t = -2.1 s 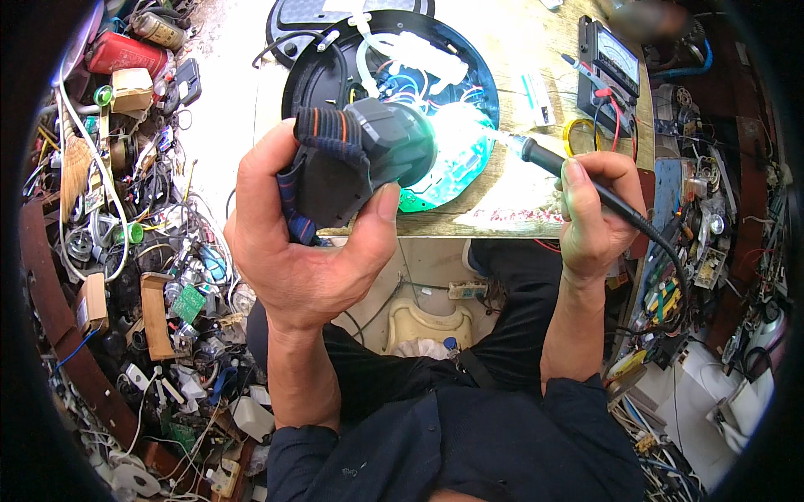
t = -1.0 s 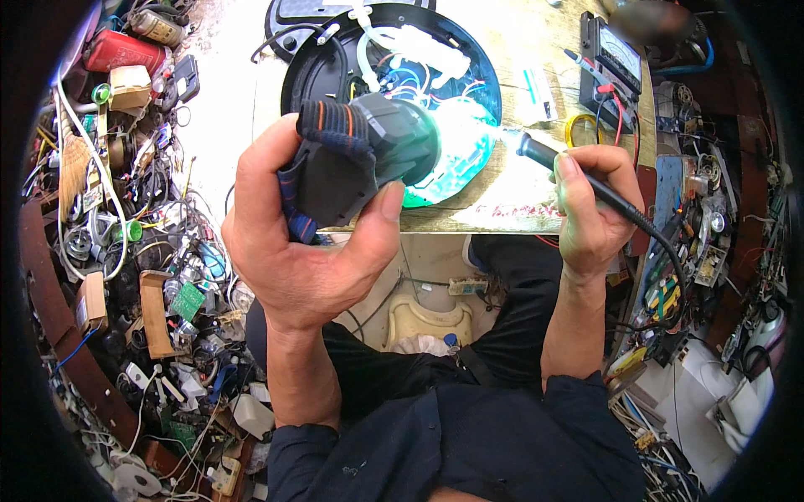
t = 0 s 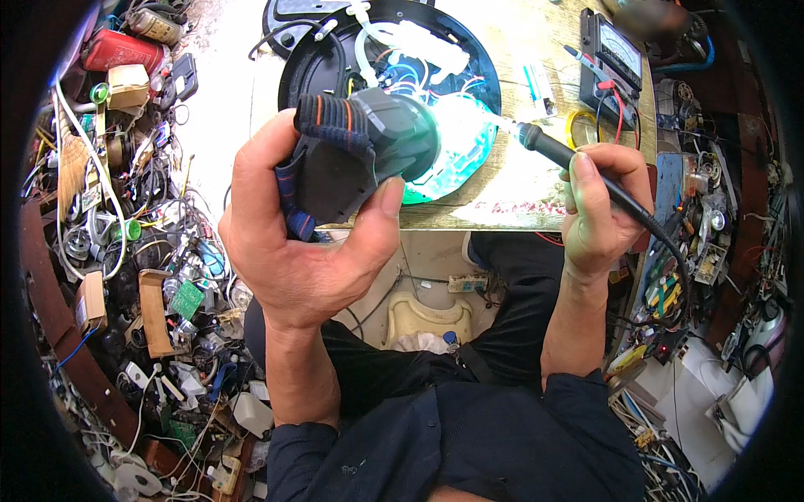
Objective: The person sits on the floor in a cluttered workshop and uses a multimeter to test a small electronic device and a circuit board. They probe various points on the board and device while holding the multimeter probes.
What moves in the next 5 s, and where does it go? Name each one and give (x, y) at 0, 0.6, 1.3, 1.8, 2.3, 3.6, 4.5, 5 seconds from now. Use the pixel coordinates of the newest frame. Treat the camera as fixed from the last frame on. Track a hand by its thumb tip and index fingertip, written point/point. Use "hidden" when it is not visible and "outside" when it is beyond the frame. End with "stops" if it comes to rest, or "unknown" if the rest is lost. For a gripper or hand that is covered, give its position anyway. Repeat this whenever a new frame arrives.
black soldering iron: (569, 159) (559, 161) (556, 159) (555, 161) (553, 162) (553, 162) (561, 165) (556, 169)
right hand: (576, 161)/(585, 157) (558, 159)/(568, 157) (552, 157)/(563, 153) (552, 158)/(565, 155) (550, 159)/(563, 155) (547, 157)/(560, 153) (558, 164)/(574, 158) (553, 171)/(570, 165)

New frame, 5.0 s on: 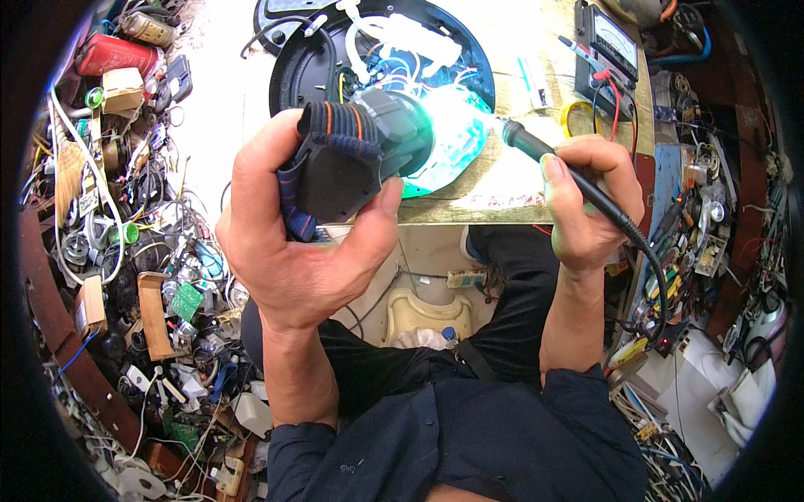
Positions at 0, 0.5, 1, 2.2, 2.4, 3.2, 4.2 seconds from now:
black headlamp with striped strap: (364, 147) (388, 160) (388, 145) (380, 143) (380, 144) (385, 146) hidden
black soldering iron: (553, 159) (558, 164) (554, 175) (542, 175) stops
left hand: (379, 190)/(311, 117) (404, 202)/(343, 124) (405, 187)/(336, 116) (400, 186)/(322, 116) (401, 188)/(325, 115) (404, 187)/(332, 113) unknown
right hand: (549, 161)/(567, 155) (555, 168)/(576, 159) (551, 186)/(566, 172) (541, 187)/(550, 172) (541, 186)/(552, 171) (539, 177)/(553, 167) (536, 176)/(552, 165)

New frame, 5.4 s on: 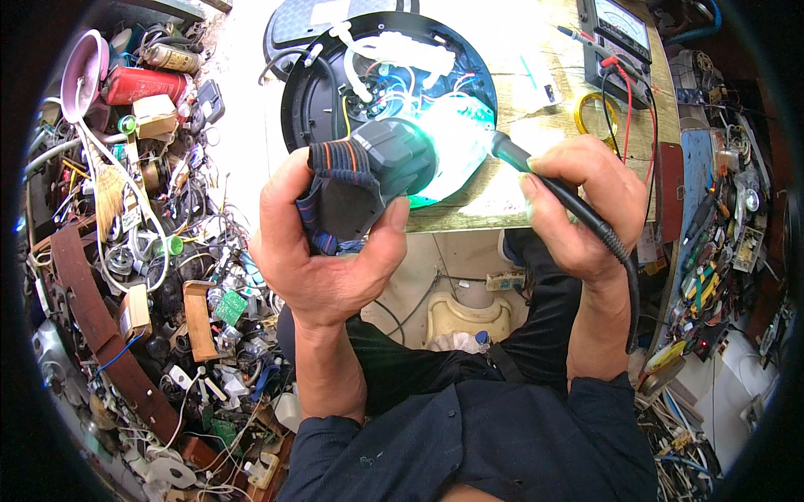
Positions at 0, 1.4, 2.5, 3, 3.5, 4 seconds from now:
black headlamp with striped strap: (372, 168) (385, 175) (357, 176) (463, 199) (404, 272) (420, 302)
black soldering iron: (536, 169) (550, 161) (706, 227) (697, 430) (710, 341) (710, 327)
left hand: (397, 204)/(321, 149) (403, 210)/(339, 148) (365, 194)/(317, 153) (460, 216)/(428, 151) (413, 287)/(387, 240) (420, 317)/(405, 285)
right hand: (536, 180)/(547, 168) (554, 171)/(571, 160) (693, 264)/(706, 246) (687, 444)/(691, 436) (704, 358)/(703, 353) (706, 340)/(704, 337)

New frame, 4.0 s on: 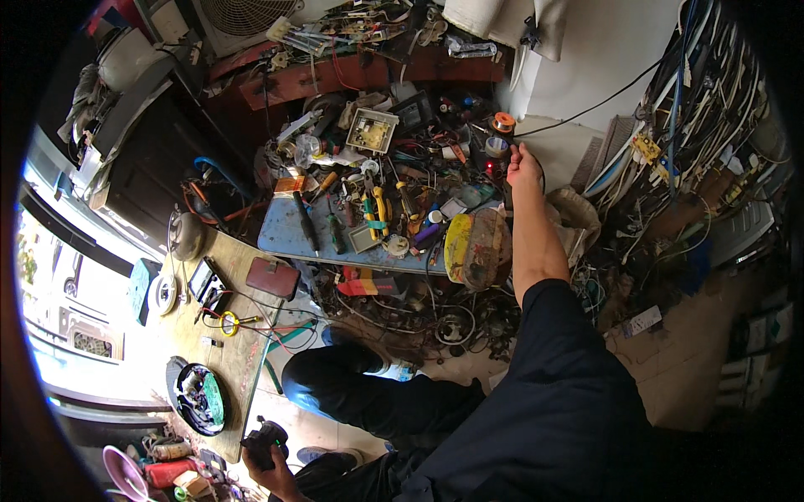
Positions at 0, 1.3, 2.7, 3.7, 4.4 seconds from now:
black headlamp with striped strap: (265, 443) (265, 448) (282, 455) (302, 466) (243, 462)
black soldering iron: (505, 138) (518, 150) hidden hidden hidden
left hand: (273, 449)/(249, 441) (272, 452)/(247, 446) (287, 458)/(262, 454) (316, 480)/(273, 470) (263, 467)/(229, 473)
right hand: (521, 142)/(518, 145) (538, 151)/(521, 158) (444, 101)/(456, 92) (416, 377)/(418, 376) (408, 361)/(410, 360)

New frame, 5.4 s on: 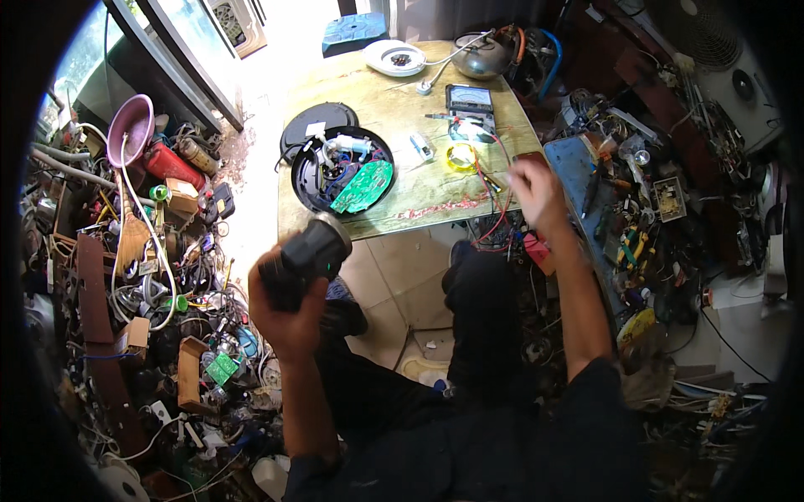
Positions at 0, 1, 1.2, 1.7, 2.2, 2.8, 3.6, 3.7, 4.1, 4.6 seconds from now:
black headlamp with striped strap: (309, 257) (289, 216) (285, 206) (316, 172) (310, 160) stops
gray multimeter probe with black lead: (452, 119) (493, 101) (491, 116) (437, 167) (439, 172) (431, 181) (404, 197) (419, 203) stops
gray multimeter probe with red lead: (467, 120) hidden hidden (442, 158) (445, 161) (436, 168) (412, 189) (418, 189) (428, 191) (430, 196)
left hand: (326, 276)/(281, 243) (294, 234)/(278, 215) (295, 225)/(276, 209) (311, 192)/(301, 166) (307, 173)/(298, 154) (301, 161)/(280, 143) (409, 201)/(418, 178) (416, 203)/(424, 182) (425, 214)/(436, 189) (428, 217)/(437, 194)
right hand: (516, 176)/(518, 173) (503, 113)/(502, 103) (496, 139)/(498, 127) (457, 176)/(457, 166) (461, 177)/(462, 169) (452, 184)/(450, 176) (436, 182)/(439, 171) (471, 142)/(473, 140) (488, 125)/(495, 118) (485, 120)/(497, 127)

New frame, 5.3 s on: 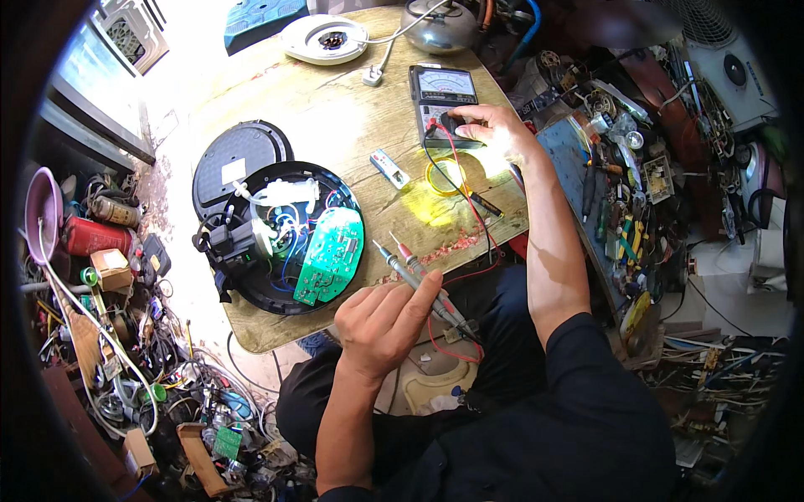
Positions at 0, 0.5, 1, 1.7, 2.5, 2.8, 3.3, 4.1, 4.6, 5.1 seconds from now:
gray multimeter probe with black lead: (408, 276) (410, 271) (382, 273) (351, 281) (285, 271) (292, 275) (290, 274) (292, 276) (293, 275) (349, 285)
gray multimeter probe with red lead: (423, 274) (424, 270) (394, 273) (407, 256) (415, 204) (389, 231) (389, 233) (387, 236) (390, 235) (414, 225)
left hand: (419, 294)/(436, 274) (425, 292)/(440, 268) (380, 280)/(395, 259) (373, 279)/(361, 268) (285, 286)/(285, 257) (295, 263)/(285, 259) (297, 257)/(291, 259) (298, 261)/(293, 263) (301, 259)/(294, 259) (340, 259)/(326, 263)
right hand: (459, 132)/(452, 114) (444, 129)/(455, 119) (434, 188)/(426, 164) (402, 267)/(392, 244) (397, 207)/(391, 198) (367, 235)/(362, 219) (363, 235)/(364, 221) (361, 235)/(357, 223) (362, 234)/(358, 222) (380, 227)/(376, 213)

